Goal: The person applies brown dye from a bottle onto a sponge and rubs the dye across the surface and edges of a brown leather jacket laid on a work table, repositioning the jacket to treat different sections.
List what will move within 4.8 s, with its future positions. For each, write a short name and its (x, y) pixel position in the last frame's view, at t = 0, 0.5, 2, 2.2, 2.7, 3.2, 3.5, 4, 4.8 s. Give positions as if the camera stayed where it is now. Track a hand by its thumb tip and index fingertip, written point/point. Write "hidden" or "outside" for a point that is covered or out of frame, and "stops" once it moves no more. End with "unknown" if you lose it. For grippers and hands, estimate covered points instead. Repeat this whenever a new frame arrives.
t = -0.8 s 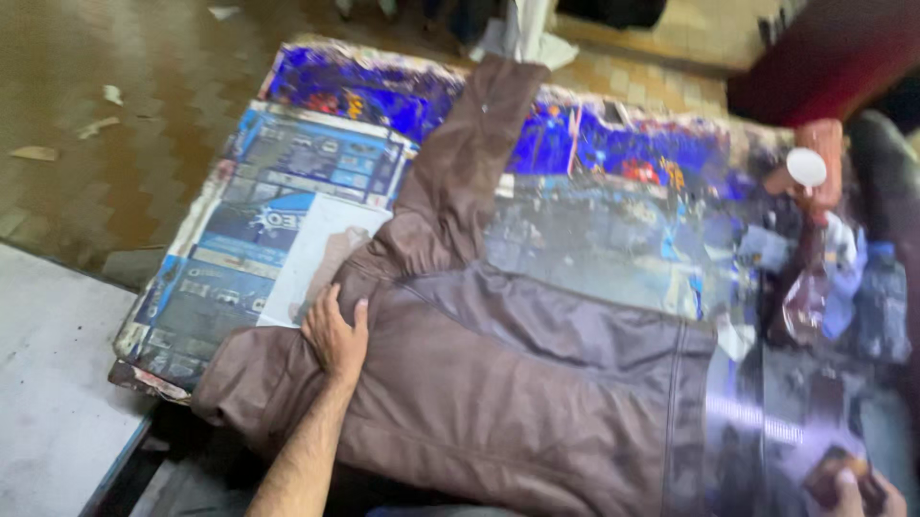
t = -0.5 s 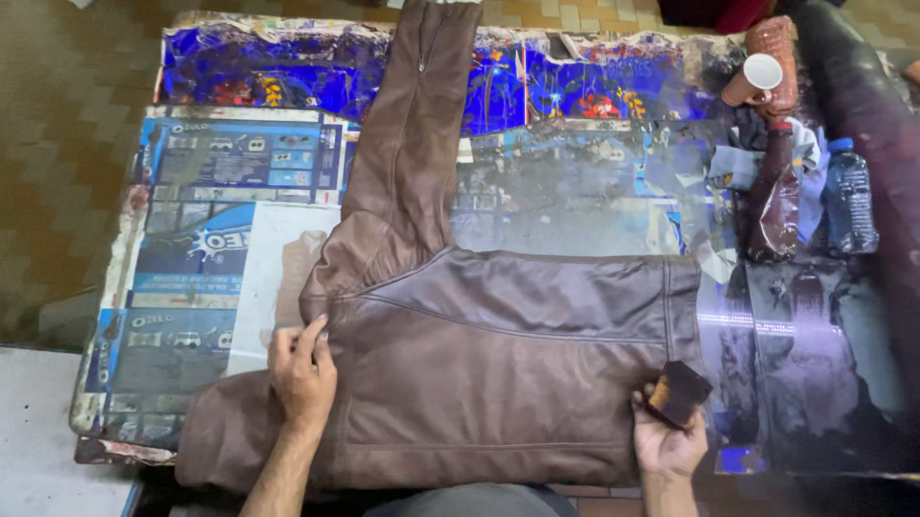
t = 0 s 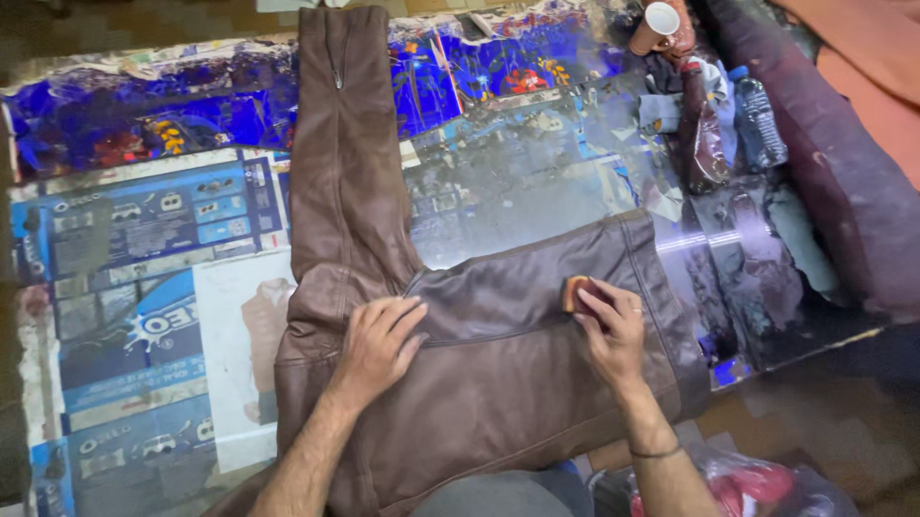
dye-stained sponge: (578, 294) (522, 298) (396, 322) (461, 316) (485, 289) (448, 285) (465, 292) (383, 306) (454, 312)
left hand: (421, 342)/(424, 307) (399, 350)/(377, 287) (337, 323)/(329, 278) (335, 316)/(328, 273) (399, 267)/(404, 256) (378, 273)/(378, 253) (376, 270)/(377, 251) (361, 261)/(364, 252) (361, 265)/(366, 248)
right hand: (584, 320)/(583, 301) (533, 313)/(511, 302) (416, 341)/(391, 329) (471, 335)/(454, 320) (482, 302)/(482, 283) (445, 305)/(431, 295) (467, 311)/(448, 299) (391, 324)/(373, 313) (461, 328)/(458, 307)

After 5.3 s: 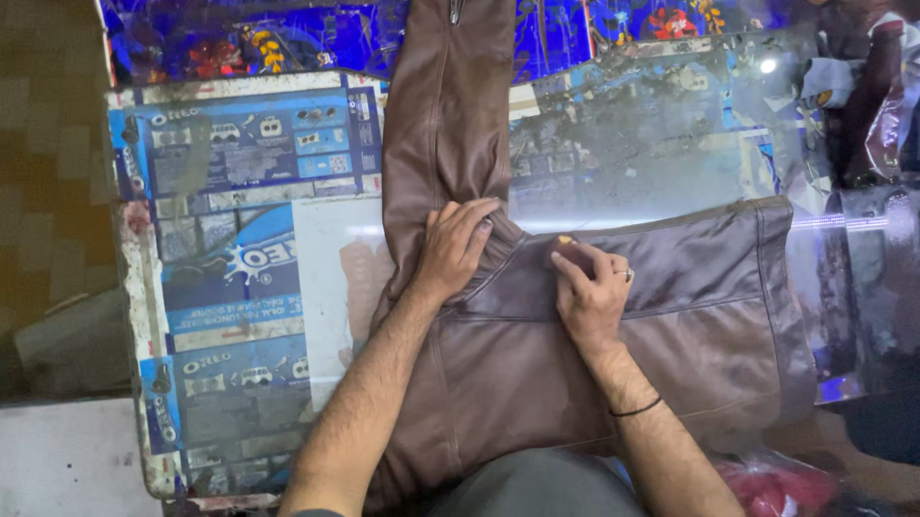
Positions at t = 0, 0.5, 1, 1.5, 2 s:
dye-stained sponge: (569, 254) (573, 265) (483, 296) (628, 298) (717, 273)
right hand: (562, 272)/(552, 256) (565, 284)/(559, 268) (500, 317)/(478, 300) (637, 324)/(618, 307) (714, 285)/(714, 270)

